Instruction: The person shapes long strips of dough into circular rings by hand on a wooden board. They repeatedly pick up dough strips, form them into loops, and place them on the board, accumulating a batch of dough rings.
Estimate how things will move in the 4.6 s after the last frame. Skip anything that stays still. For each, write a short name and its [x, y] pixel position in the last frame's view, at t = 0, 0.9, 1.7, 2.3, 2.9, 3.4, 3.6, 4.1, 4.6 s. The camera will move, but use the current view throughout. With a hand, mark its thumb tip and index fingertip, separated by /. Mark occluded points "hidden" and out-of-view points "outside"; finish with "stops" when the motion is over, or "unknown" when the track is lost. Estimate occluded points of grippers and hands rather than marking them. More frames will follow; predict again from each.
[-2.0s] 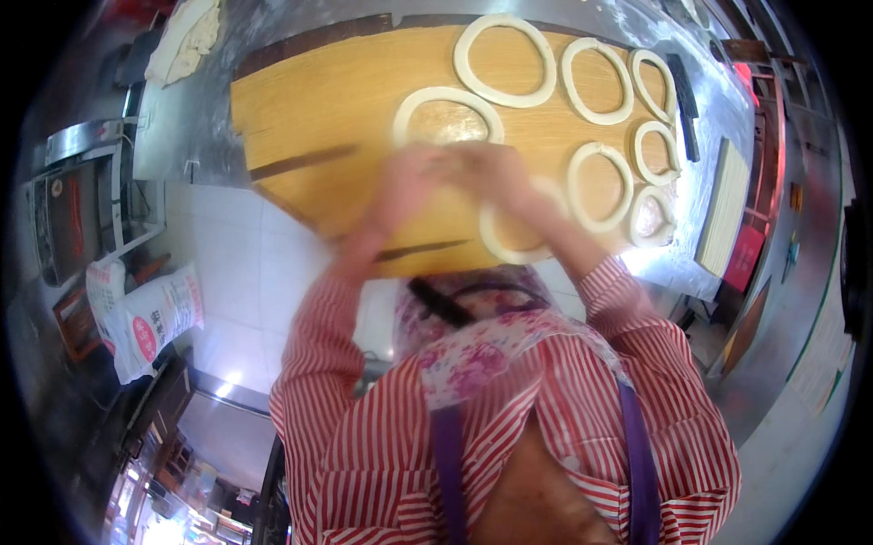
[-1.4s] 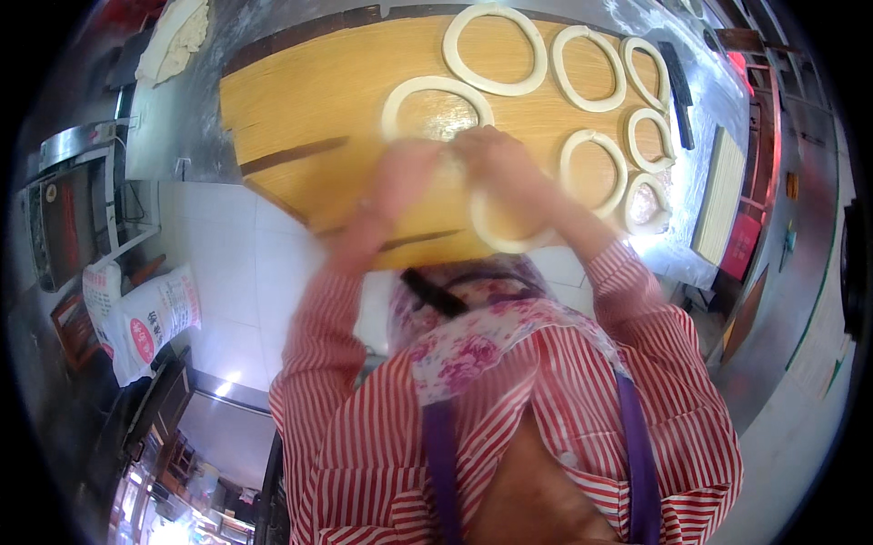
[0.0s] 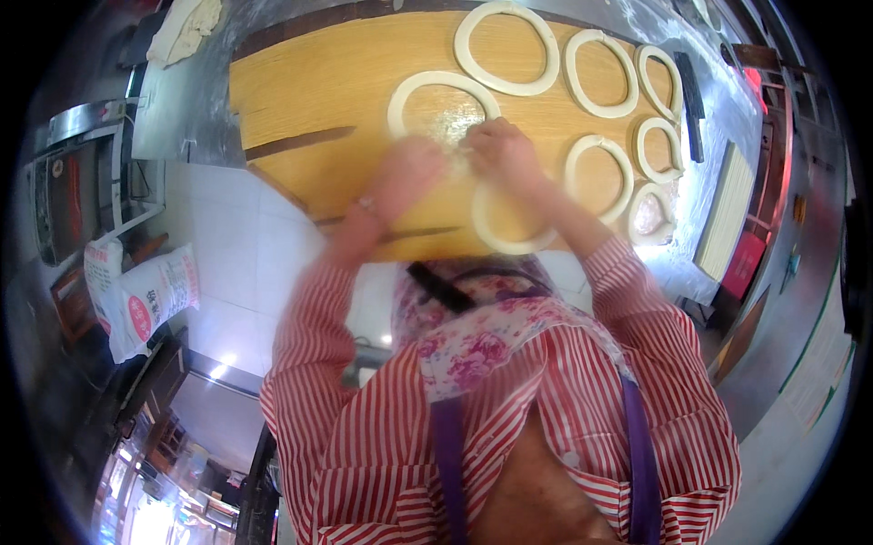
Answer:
pale dough ring: [445, 114] [440, 114] [442, 112] [439, 114] [436, 113] [436, 113] [438, 112] [441, 117] [442, 85]
left hand: [442, 172]/[442, 163] [449, 155]/[445, 152] [441, 157]/[443, 143] [441, 157]/[439, 149] [444, 158]/[444, 150] [428, 163]/[436, 134] [431, 153]/[442, 126] [437, 177]/[446, 152] [392, 111]/[384, 93]
right hand: [472, 155]/[467, 146] [467, 158]/[464, 150] [456, 156]/[453, 146] [469, 154]/[464, 141] [461, 158]/[455, 148] [455, 162]/[453, 152] [458, 167]/[454, 155] [485, 115]/[496, 109] [484, 114]/[489, 90]

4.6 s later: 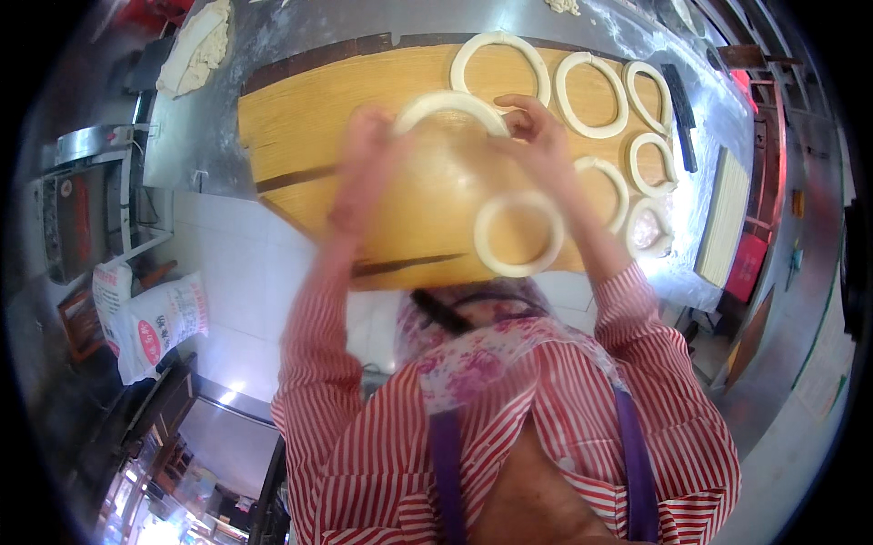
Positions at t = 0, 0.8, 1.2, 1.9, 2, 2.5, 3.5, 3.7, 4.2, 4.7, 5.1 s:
pale dough ring: [449, 117] [449, 161] [463, 156] [481, 160] [485, 169] [484, 173] [476, 163] [289, 70] stops
long pale dough strip: hidden hidden hidden hidden hidden hidden hidden hidden [793, 178] [700, 138] [674, 138]
left hand: [402, 143]/[394, 126] [457, 127]/[460, 112] [468, 125]/[471, 106] [466, 131]/[458, 116] [468, 134]/[460, 119] [469, 144]/[465, 129] [467, 164]/[472, 153] [525, 142]/[515, 176] [770, 212]/[705, 313] [623, 110]/[649, 113] [600, 103]/[617, 109]
right hand: [489, 144]/[493, 121] [483, 144]/[488, 136] [501, 173]/[509, 160] [426, 178]/[453, 153] [422, 185]/[447, 160] [475, 221]/[474, 195] [542, 191]/[553, 172] [591, 226]/[598, 217] [645, 211]/[666, 209] [600, 175]/[620, 165] [588, 184]/[608, 174]

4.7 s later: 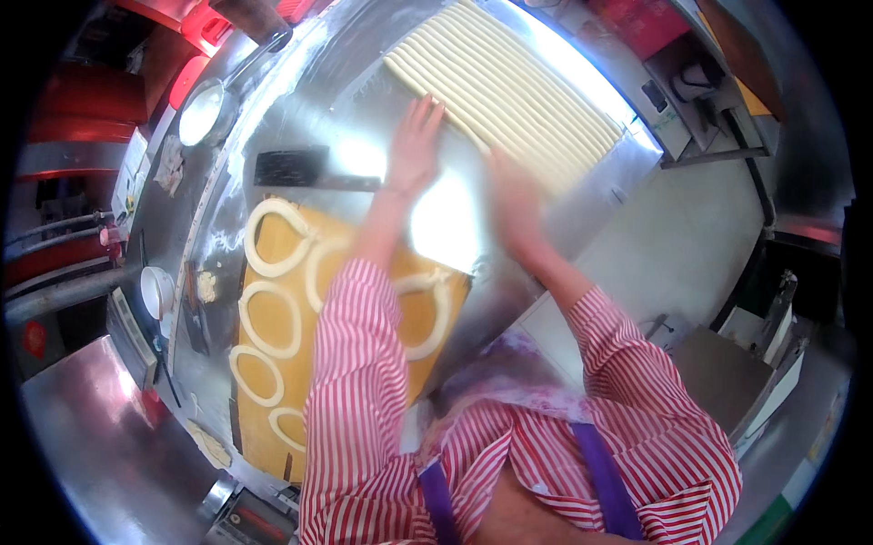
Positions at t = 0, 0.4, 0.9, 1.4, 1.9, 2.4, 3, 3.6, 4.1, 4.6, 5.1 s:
long pale dough strip: [461, 125] [460, 144] [429, 154] [272, 433] [194, 406] [192, 406] [199, 411] [201, 427] [203, 422] stops
left hand: [431, 142]/[444, 110] [420, 154]/[435, 134] [431, 166]/[425, 153] [356, 403]/[357, 387] [260, 412]/[255, 413] [261, 396]/[258, 398] [257, 391]/[246, 385] [269, 398]/[265, 390] [259, 386]/[257, 376] [274, 383]/[264, 373] [274, 373]/[265, 371]
right hand: [490, 197]/[491, 168] [495, 211]/[495, 183] [556, 170]/[540, 173] [435, 276]/[410, 270] [243, 336]/[233, 321] [243, 351]/[250, 334] [263, 344]/[254, 341] [270, 379]/[259, 369] [257, 388]/[249, 369] [277, 360]/[264, 361] [263, 369]/[258, 364]

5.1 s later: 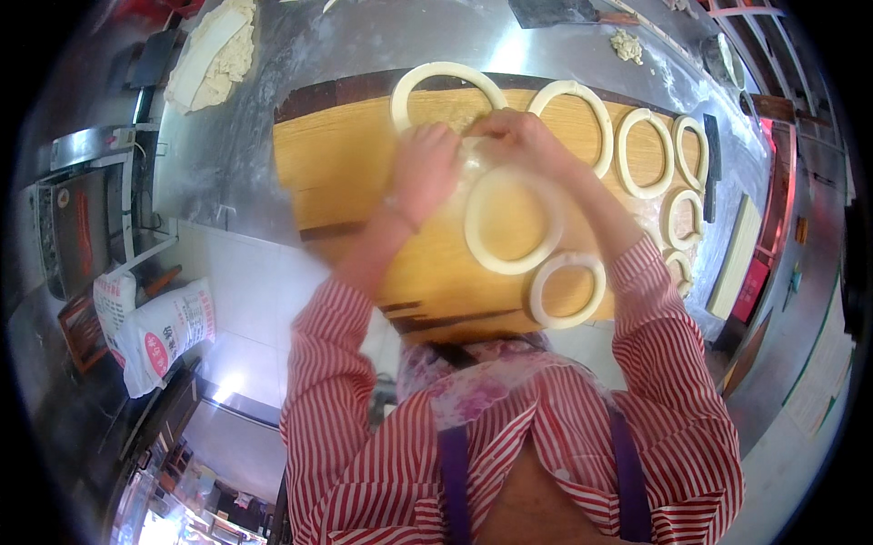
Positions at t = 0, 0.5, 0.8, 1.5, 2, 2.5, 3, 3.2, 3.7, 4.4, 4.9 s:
long pale dough strip: [449, 106] [451, 106] [453, 106] [461, 109] [463, 111] [467, 109] [470, 109] [470, 109] [473, 111] [472, 118] [494, 95]
left hand: [464, 161]/[455, 145] [449, 157]/[446, 150] [453, 150]/[447, 147] [463, 155]/[459, 148] [454, 161]/[458, 149] [459, 159]/[461, 148] [472, 156]/[470, 148] [470, 160]/[471, 149] [456, 160]/[472, 124] [444, 136]/[438, 108] [423, 122]/[425, 107]
right hand: [482, 150]/[474, 136] [477, 150]/[473, 142] [478, 143]/[477, 137] [481, 156]/[475, 143] [476, 157]/[476, 143] [490, 156]/[488, 145] [492, 156]/[486, 149] [490, 161]/[488, 153] [476, 162]/[480, 156] [508, 109]/[515, 99] [543, 110]/[548, 101]

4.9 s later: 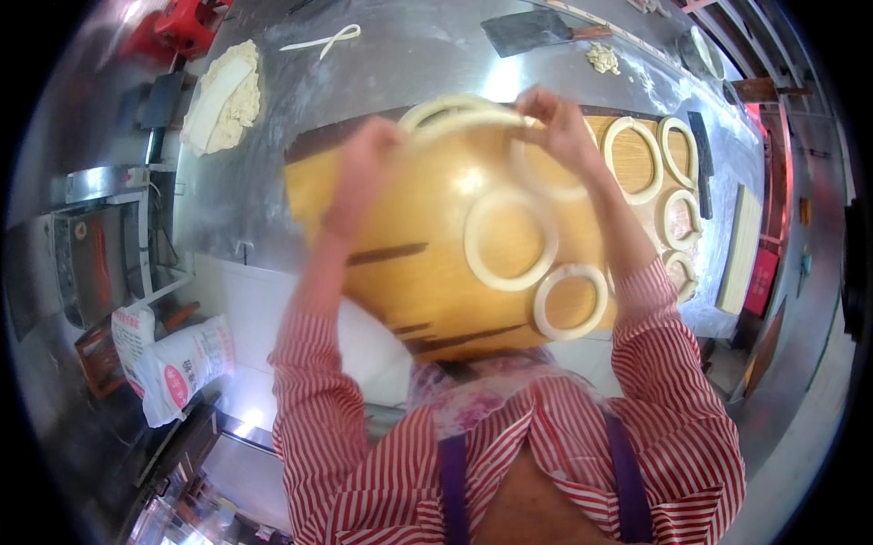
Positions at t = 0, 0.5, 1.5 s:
long pale dough strip: [460, 117] [450, 157] [452, 157]
left hand: [395, 153]/[394, 138] [441, 128]/[438, 106] [440, 125]/[449, 104]
right hand: [511, 126]/[516, 116] [462, 128]/[467, 112] [474, 126]/[469, 108]

